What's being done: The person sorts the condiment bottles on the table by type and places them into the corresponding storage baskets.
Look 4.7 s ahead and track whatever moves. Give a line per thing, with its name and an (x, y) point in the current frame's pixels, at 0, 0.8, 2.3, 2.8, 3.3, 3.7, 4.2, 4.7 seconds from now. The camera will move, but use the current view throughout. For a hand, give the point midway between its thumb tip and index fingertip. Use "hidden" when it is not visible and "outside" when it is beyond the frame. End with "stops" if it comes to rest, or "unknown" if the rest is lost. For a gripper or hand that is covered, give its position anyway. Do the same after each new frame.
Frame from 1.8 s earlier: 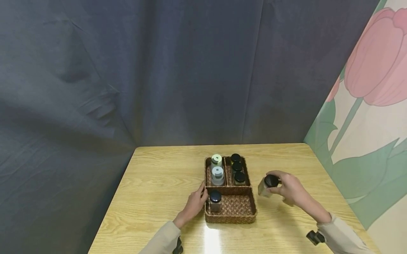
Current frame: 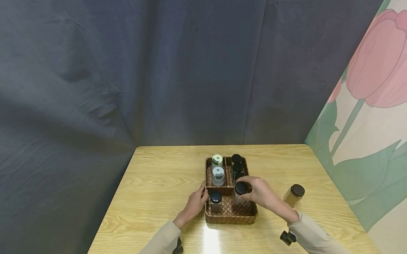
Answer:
square spice jar with black lid: (240, 193) (232, 199) stops
right hand: (242, 190) (233, 196) (232, 197) (232, 196) (235, 195) (241, 194) (250, 192) (260, 190)

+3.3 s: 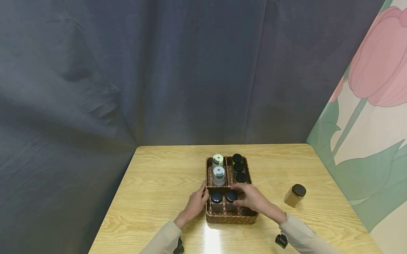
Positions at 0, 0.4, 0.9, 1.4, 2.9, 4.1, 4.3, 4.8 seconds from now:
square jar of brown spice with black lid: (295, 195) (295, 195) (295, 195) (295, 195) (295, 195) (290, 196) (289, 196) (285, 193)
right hand: (236, 195) (242, 194) (251, 191) (261, 190) (291, 192) (296, 191) (295, 191) (291, 187)

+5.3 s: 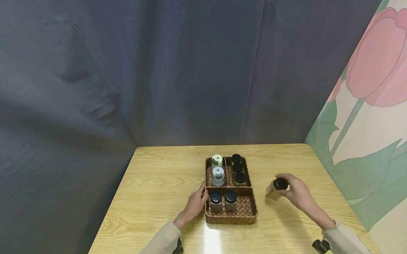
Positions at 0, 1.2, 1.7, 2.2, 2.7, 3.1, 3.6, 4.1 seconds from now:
square jar of brown spice with black lid: (277, 189) (258, 188) (252, 188) (248, 192) (246, 197) stops
right hand: (282, 184) (263, 183) (255, 183) (251, 187) (248, 192) (248, 194) stops

